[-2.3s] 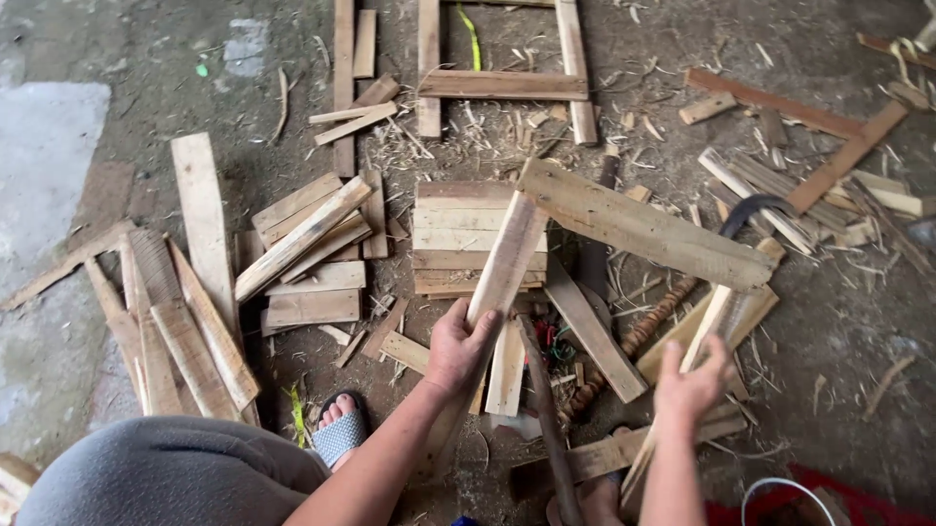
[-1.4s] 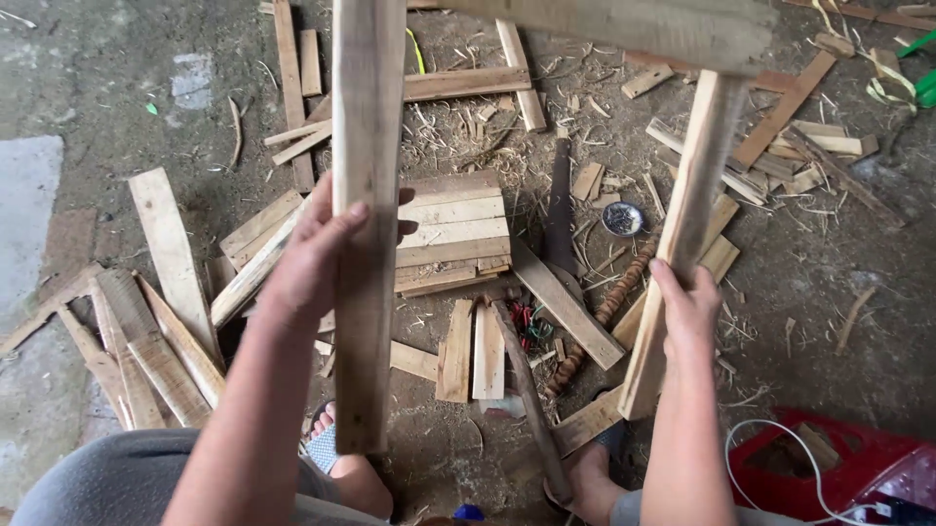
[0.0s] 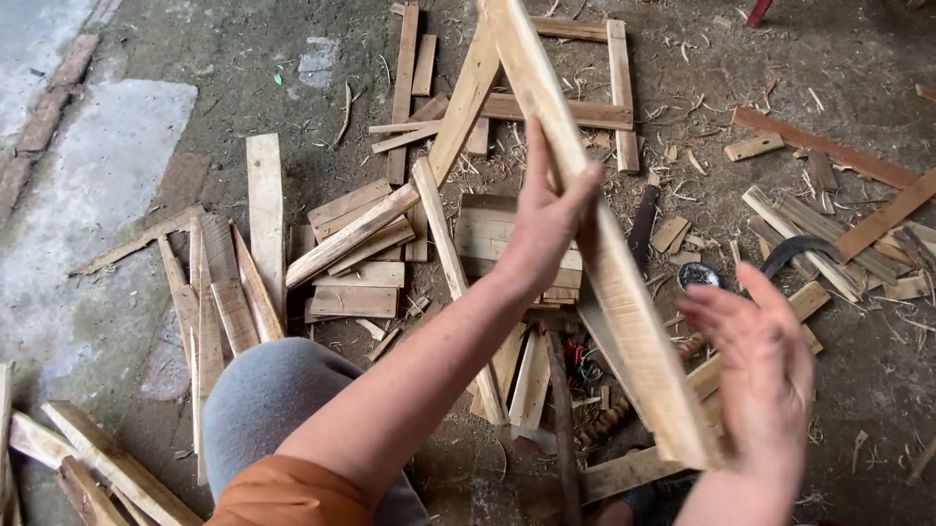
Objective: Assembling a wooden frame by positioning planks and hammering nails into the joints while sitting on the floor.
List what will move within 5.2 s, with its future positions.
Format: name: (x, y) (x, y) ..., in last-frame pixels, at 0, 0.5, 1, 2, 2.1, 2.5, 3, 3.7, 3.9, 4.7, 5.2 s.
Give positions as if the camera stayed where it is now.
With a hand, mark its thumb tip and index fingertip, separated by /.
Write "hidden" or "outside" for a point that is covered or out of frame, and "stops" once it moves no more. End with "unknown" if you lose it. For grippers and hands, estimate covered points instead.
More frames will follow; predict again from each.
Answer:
U-shaped wooden frame: (465, 99) (535, 129) (517, 181) (482, 156) (473, 154) (475, 168) (473, 162) (477, 149) (479, 150) (480, 148) (476, 142)
short greyish plank: (603, 339) (603, 339) (603, 339) (603, 339) (603, 339) (603, 339) (603, 339) (603, 339) (617, 318) (649, 283) (520, 232)
left hand: (600, 168)/(532, 107) (673, 256)/(644, 183) (480, 264)/(465, 233) (361, 291)/(369, 312) (351, 281)/(361, 311) (359, 281)/(367, 300) (363, 289)/(356, 299) (369, 324)/(347, 311) (365, 334)/(340, 324) (406, 278)/(385, 265) (469, 253)/(462, 256)
right hand: (772, 331)/(743, 260) (679, 371)/(701, 350) (633, 373)/(634, 378) (599, 329)/(593, 336) (584, 317)/(580, 324) (579, 324)/(580, 328) (566, 329)/(564, 333) (621, 394)/(656, 381) (626, 399)/(663, 384) (639, 373)/(674, 371) (576, 321)/(596, 282)

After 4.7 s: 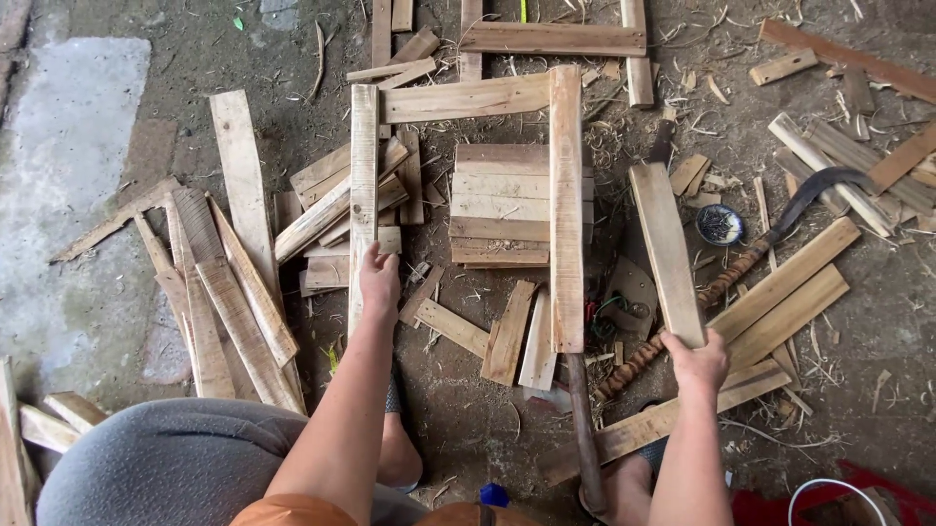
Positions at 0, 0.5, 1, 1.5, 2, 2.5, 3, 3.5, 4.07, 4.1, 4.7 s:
short greyish plank: (667, 256) (492, 223) (441, 237) (449, 227) (509, 214) (623, 225) (816, 342) (798, 355) (805, 375) stops
short yellowish plank: (782, 321) (782, 321) (782, 321) (782, 321) (782, 321) (782, 321) (782, 321) (782, 321) (765, 332) (765, 332) (814, 308)
left hand: (396, 256)/(374, 242) (460, 227)/(456, 225) (429, 243)/(425, 247) (423, 229)/(421, 234) (451, 207)/(448, 203) (527, 255)/(536, 198) (324, 285)/(346, 225) (307, 267)/(322, 206) (299, 266)/(312, 205) (299, 268)/(313, 206) (327, 249)/(354, 192)
right hand: (658, 336)/(697, 331) (585, 294)/(606, 250) (566, 347)/(584, 313) (557, 361)/(568, 335) (586, 314)/(616, 290) (554, 331)/(601, 289) (736, 362)/(769, 377) (682, 386)/(712, 363) (684, 379)/(731, 365) (685, 380)/(731, 365) (758, 359)/(763, 358)

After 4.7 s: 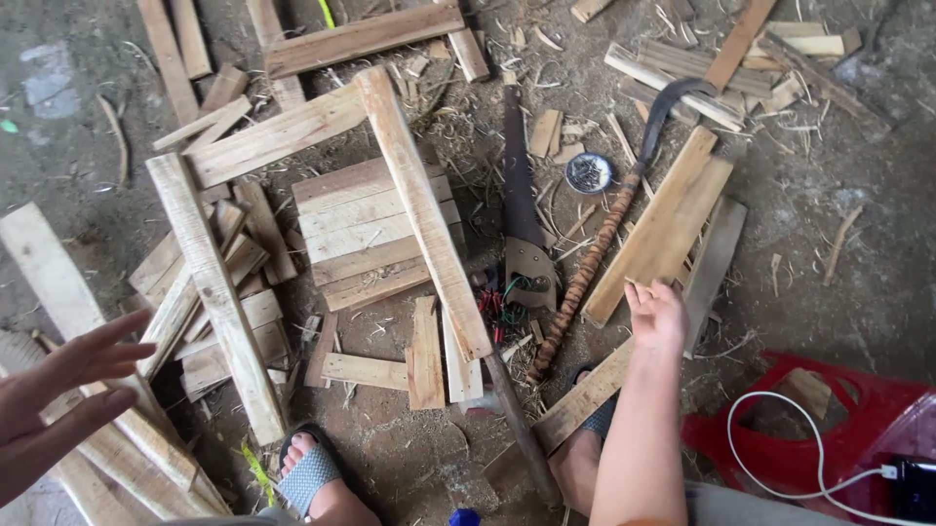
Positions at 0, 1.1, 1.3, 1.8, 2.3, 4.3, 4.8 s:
short yellowish plank: (679, 226) (331, 313) (333, 312) (316, 280) (315, 283) hidden hidden
left hand: (123, 393)/(137, 311) (324, 327)/(322, 319) (328, 326)/(325, 317) (317, 297)/(317, 295) (312, 295)/(313, 296) (237, 516)/(190, 518) (203, 470)/(180, 470)
right hand: (654, 287)/(658, 284) (467, 306)/(460, 287) (458, 294)/(450, 282) (426, 252)/(428, 228) (439, 314)/(443, 292) unknown

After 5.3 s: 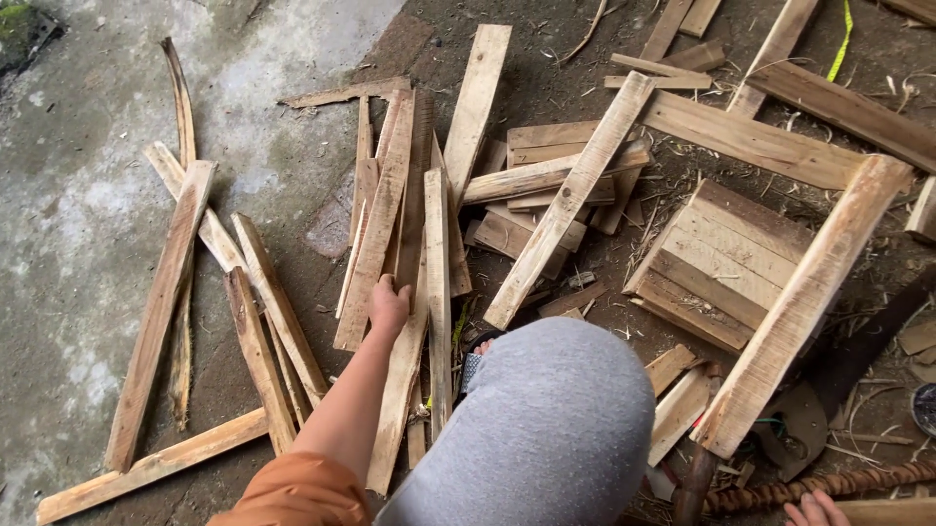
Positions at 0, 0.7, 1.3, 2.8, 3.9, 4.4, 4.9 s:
U-shaped wooden frame: (753, 142) (753, 142) (753, 142) (753, 142) (734, 134) stops
long brown saw-marked plank: (412, 190) (675, 174) (688, 296) (662, 249) (672, 247) (667, 270) (658, 270)
left hand: (408, 289)/(397, 283) (659, 355)/(673, 333) (541, 184)/(535, 171) (538, 193)/(536, 193) (514, 188)/(527, 206) (530, 196)/(531, 209) (535, 193)/(534, 209)

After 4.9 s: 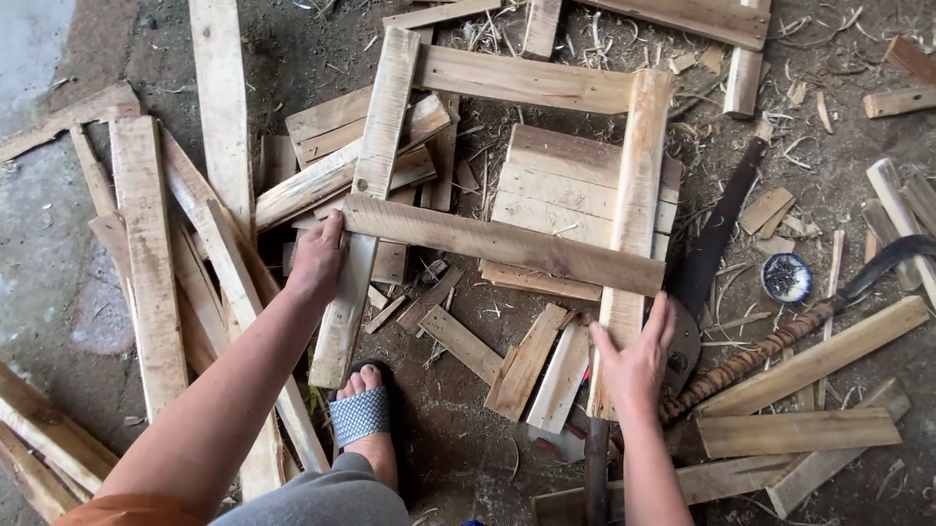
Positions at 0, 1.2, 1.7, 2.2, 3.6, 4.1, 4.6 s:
U-shaped wooden frame: (524, 80) (531, 92) (526, 87) (524, 97) (535, 84) (549, 77) (561, 61)
long brown saw-marked plank: (503, 245) (522, 271) (517, 272) (515, 278) (511, 258) stops
left hand: (343, 209)/(354, 222) (360, 252)/(369, 237) (347, 255)/(374, 262) (345, 259)/(364, 252) (368, 279)/(383, 278) (355, 276)/(366, 269) (199, 399)/(142, 399)
right hand: (589, 322)/(658, 289) (614, 349)/(662, 326) (609, 345)/(653, 326) (639, 327)/(696, 303) (615, 326)/(666, 303) (616, 323)/(662, 313) (614, 313)/(665, 307)

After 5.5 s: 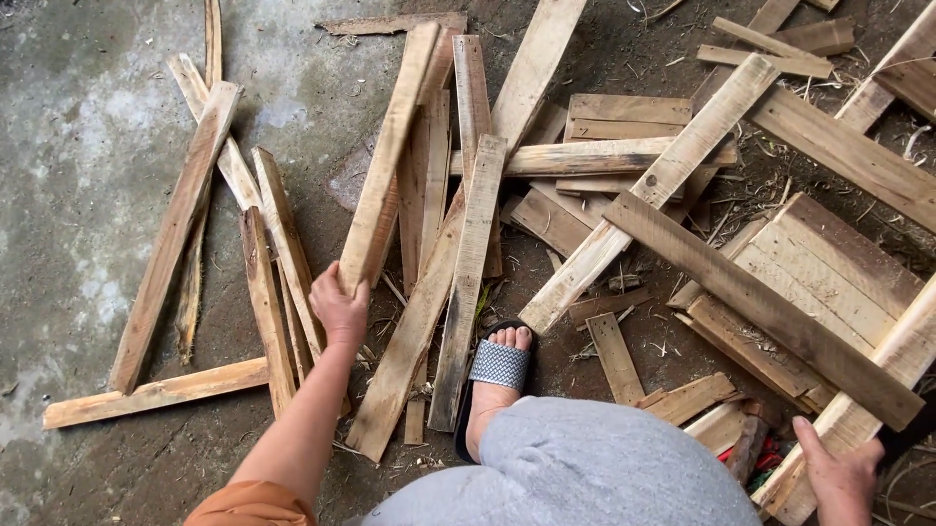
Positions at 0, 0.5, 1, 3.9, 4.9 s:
U-shaped wooden frame: (848, 158) (851, 155) (858, 158) (785, 89) (851, 170)
narrow pale plank: (468, 285) (470, 277) (408, 243) (406, 234) (406, 234)
wide pale plank: (388, 161) (438, 99) stops
reddish pale-edged plank: (474, 131) (474, 131) (474, 131) (444, 189) (728, 240)
left hand: (367, 282)/(346, 264) (477, 328)/(468, 276) (431, 274)/(422, 233) (442, 246)/(425, 204) (567, 240)/(603, 198)
right hand: (797, 420)/(864, 446) (798, 420)/(862, 442) (795, 421)/(854, 441) (816, 402)/(864, 401) (777, 424)/(858, 436)

